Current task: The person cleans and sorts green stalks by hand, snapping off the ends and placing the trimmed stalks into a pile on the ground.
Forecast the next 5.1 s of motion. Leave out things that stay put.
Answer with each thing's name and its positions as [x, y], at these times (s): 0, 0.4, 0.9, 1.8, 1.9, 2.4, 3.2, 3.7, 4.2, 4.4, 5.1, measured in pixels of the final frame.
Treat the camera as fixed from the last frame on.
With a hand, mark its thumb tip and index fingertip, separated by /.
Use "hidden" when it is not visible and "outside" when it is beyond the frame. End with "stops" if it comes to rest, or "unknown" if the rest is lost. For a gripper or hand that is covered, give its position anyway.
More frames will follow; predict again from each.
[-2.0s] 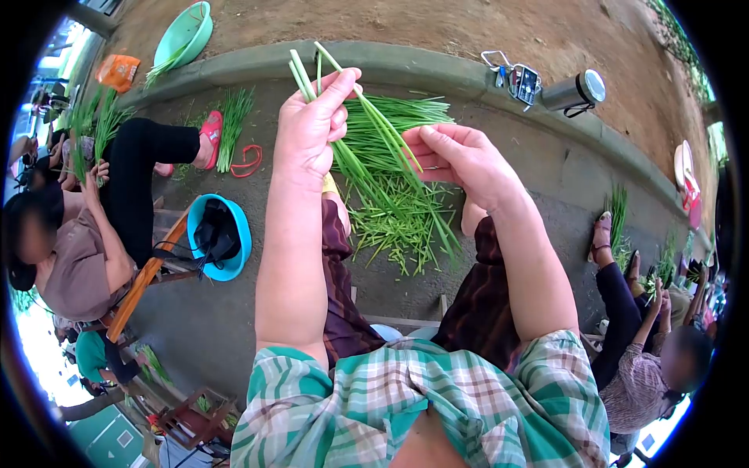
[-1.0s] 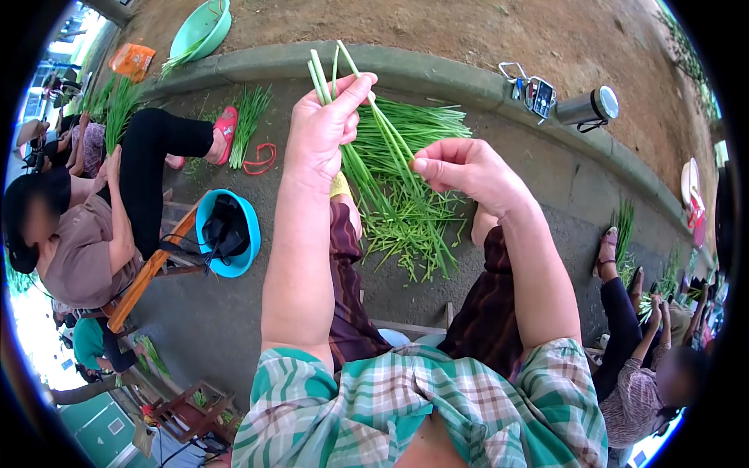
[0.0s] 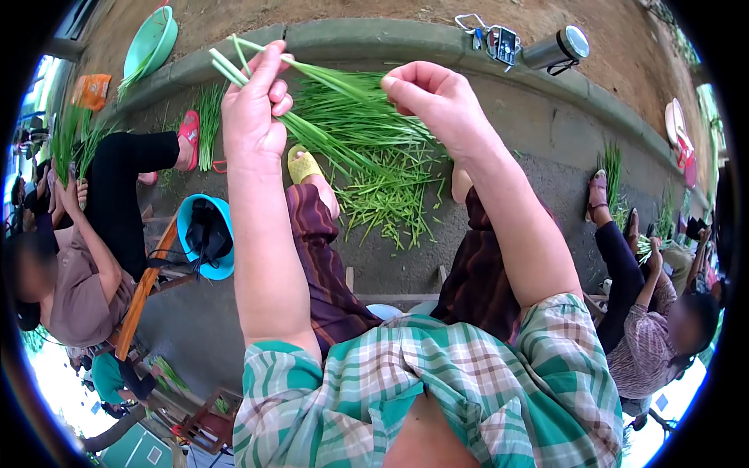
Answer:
bunch of green stalks: [302, 129] [255, 125] [239, 134] [285, 144] [294, 137] [280, 144] [274, 117] [307, 122] [302, 126] [297, 126] [279, 131]
leafy green stalk: [328, 78] [256, 75] [239, 97] hidden hidden hidden hidden hidden hidden hidden hidden
leafy green stalk: hidden hidden hidden hidden hidden [349, 123] [375, 67] [364, 62] [347, 86] [340, 85] [316, 86]
left hand: [267, 49]/[276, 46] [165, 96]/[171, 89] [165, 101]/[179, 87] [271, 82]/[291, 79] [270, 91]/[291, 86] [268, 89]/[290, 84] [329, 78]/[325, 60] [367, 74]/[363, 63] [290, 44]/[302, 44] [274, 45]/[285, 45] [264, 52]/[275, 50]
right hand: [390, 82]/[390, 89] [418, 97]/[413, 95] [392, 179]/[394, 175] [399, 151]/[399, 142] [397, 149]/[396, 135] [393, 129]/[396, 125] [393, 59]/[396, 60] [392, 53]/[397, 42] [415, 68]/[403, 79] [415, 70]/[402, 83] [385, 104]/[388, 99]

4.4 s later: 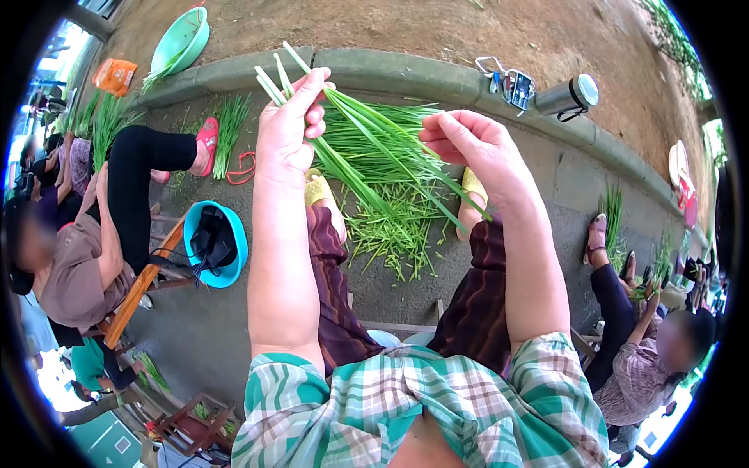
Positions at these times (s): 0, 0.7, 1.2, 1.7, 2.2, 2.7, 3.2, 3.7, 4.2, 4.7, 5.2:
bunch of green stalks: [328, 153] [311, 155] [314, 153] [318, 150] [298, 143] [315, 146] [321, 149] [322, 148] [300, 143] [288, 142] [282, 148]
leafy green stalk: [372, 121] [350, 119] [356, 117] [349, 101] [318, 88] [332, 94] [341, 100] [348, 102] [319, 78] [297, 83] [301, 126]
right hand: [442, 116]/[428, 126] [412, 144]/[414, 139] [415, 147]/[415, 150] [422, 127]/[425, 130] [456, 104]/[449, 101] [423, 135]/[412, 134] [404, 149]/[411, 146] [411, 146]/[419, 142] [437, 117]/[437, 120] [399, 247]/[394, 238] [407, 249]/[412, 247]

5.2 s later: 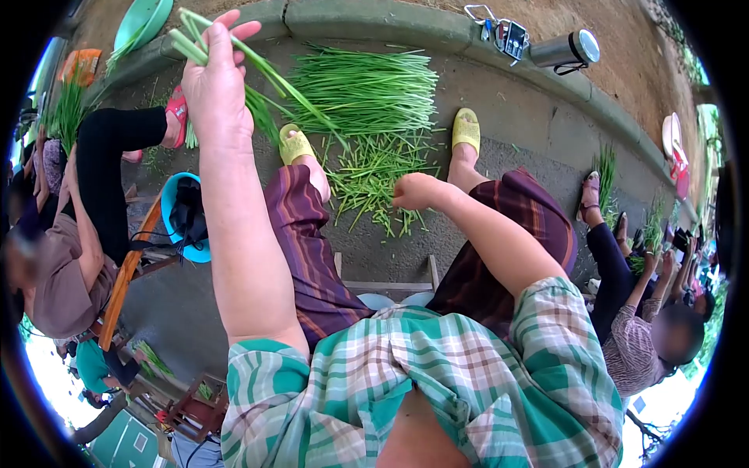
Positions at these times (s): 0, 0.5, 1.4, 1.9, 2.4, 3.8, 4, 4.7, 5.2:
bunch of green stalks: [248, 99] [295, 101] [290, 81] [327, 79] [306, 102] [249, 106] [248, 104] [251, 101] [253, 99]
leafy green stalk: hidden hidden [365, 73] [378, 51] [342, 74] [285, 79] [281, 73] [270, 65] [272, 65]
left hand: [214, 27]/[233, 16] [272, 24]/[294, 24] [331, 48]/[324, 34] [390, 62]/[384, 56] [324, 15]/[317, 17] [211, 27]/[208, 31] [207, 27]/[206, 31] [197, 30]/[201, 35] [191, 33]/[196, 37]
right hand: [397, 204]/[402, 202] [416, 113]/[417, 112] [386, 70]/[392, 68] [391, 51]/[409, 50] [400, 79]/[391, 82] [401, 120]/[387, 134] [397, 134]/[393, 141] [391, 139]/[395, 139] [393, 137]/[397, 136]

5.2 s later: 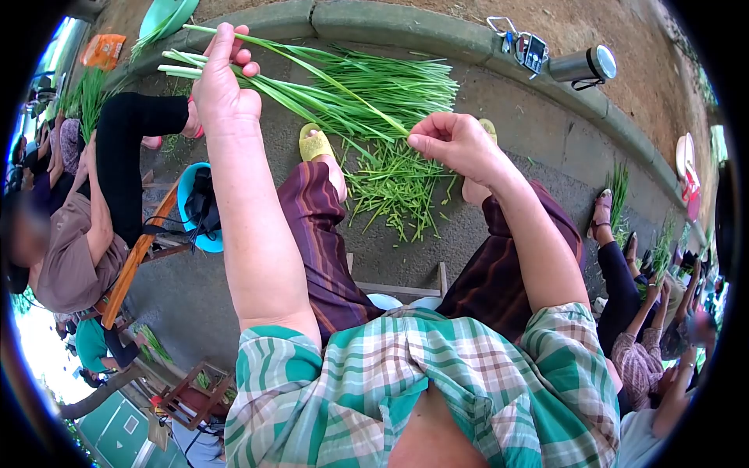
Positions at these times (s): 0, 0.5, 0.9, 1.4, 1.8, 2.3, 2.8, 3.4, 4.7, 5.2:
bunch of green stalks: [281, 92] [289, 93] [273, 99] [301, 94] [298, 92] [289, 96] [278, 89] [336, 89] [369, 96] [361, 112]
leafy green stalk: [302, 62] [270, 48] [288, 62] hidden hidden hidden hidden hidden hidden hidden
leafy green stalk: hidden hidden hidden hidden hidden hidden [402, 69] [417, 26] [456, 51] [513, 24]
left hand: [226, 24]/[229, 29] [201, 39]/[207, 39] [245, 24]/[259, 20] [300, 35]/[314, 46] [303, 51]/[310, 51] [305, 51]/[310, 54] [314, 49]/[318, 49] [419, 85]/[432, 61] [432, 99]/[444, 85] [393, 45]/[391, 49]
right hand: [413, 140]/[417, 139] [434, 109]/[432, 116] [413, 208]/[411, 209] [421, 141]/[423, 135] [425, 138]/[423, 130] [421, 127]/[425, 122] [423, 89]/[425, 99] [450, 48]/[435, 69] [472, 78]/[453, 88] [509, 53]/[492, 43]

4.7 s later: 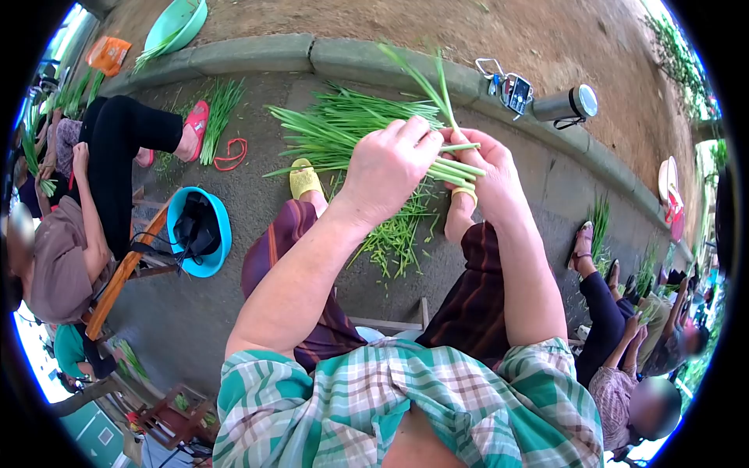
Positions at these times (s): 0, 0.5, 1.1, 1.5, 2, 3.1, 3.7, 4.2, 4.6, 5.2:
bunch of green stalks: [363, 146] [355, 162] [373, 174] [351, 163] [359, 170] [361, 119] [376, 137] [349, 137] [344, 139] [342, 154]
leafy green stalk: [445, 105] [499, 80] [458, 87] [496, 79] [463, 84] [437, 73] [420, 76] [394, 79] [420, 73] [453, 87]
left hand: [420, 151]/[432, 138] [389, 100]/[385, 103] [425, 135]/[417, 133] [387, 101]/[385, 103] [393, 106]/[389, 105] [385, 108]/[379, 112] [414, 137]/[419, 118] [408, 134]/[427, 116] [404, 131]/[418, 117] [340, 74]/[337, 73]
right hand: [457, 132]/[440, 140] [493, 108]/[478, 97] [434, 110]/[431, 115] [481, 97]/[466, 101] [454, 102]/[434, 106] [445, 110]/[429, 113] [430, 121]/[419, 121] [422, 143]/[411, 133] [443, 114]/[417, 122] [455, 113]/[437, 108]

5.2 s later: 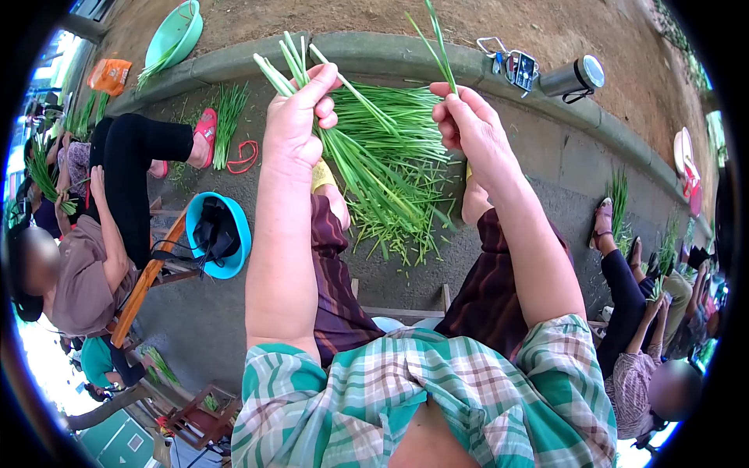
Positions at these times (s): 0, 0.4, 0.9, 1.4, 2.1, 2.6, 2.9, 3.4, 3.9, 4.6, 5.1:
bunch of green stalks: [342, 146] [339, 144] [344, 144] [366, 147] [402, 155] [336, 132] [327, 138] [330, 135] [333, 135] [329, 121] [302, 116]
leafy green stalk: [446, 68] [424, 73] [427, 82] [430, 79] [458, 94] [371, 88] [358, 95] [363, 96] [358, 98] [321, 73] [298, 66]
left hand: [329, 68]/[328, 67] [322, 65]/[324, 66] [318, 64]/[331, 62] [383, 86]/[388, 88] [410, 96]/[409, 92] [317, 63]/[316, 66] [309, 65]/[307, 69] [318, 65]/[318, 69] [320, 63]/[325, 62] [276, 61]/[282, 57] [223, 75]/[227, 67]
right hand: [451, 94]/[433, 90] [441, 108]/[422, 106] [442, 98]/[419, 105] [441, 95]/[420, 96] [449, 92]/[437, 84] [411, 134]/[402, 143] [446, 98]/[436, 102] [428, 123]/[421, 132] [418, 132]/[423, 133] [452, 96]/[449, 100] [412, 193]/[417, 196]

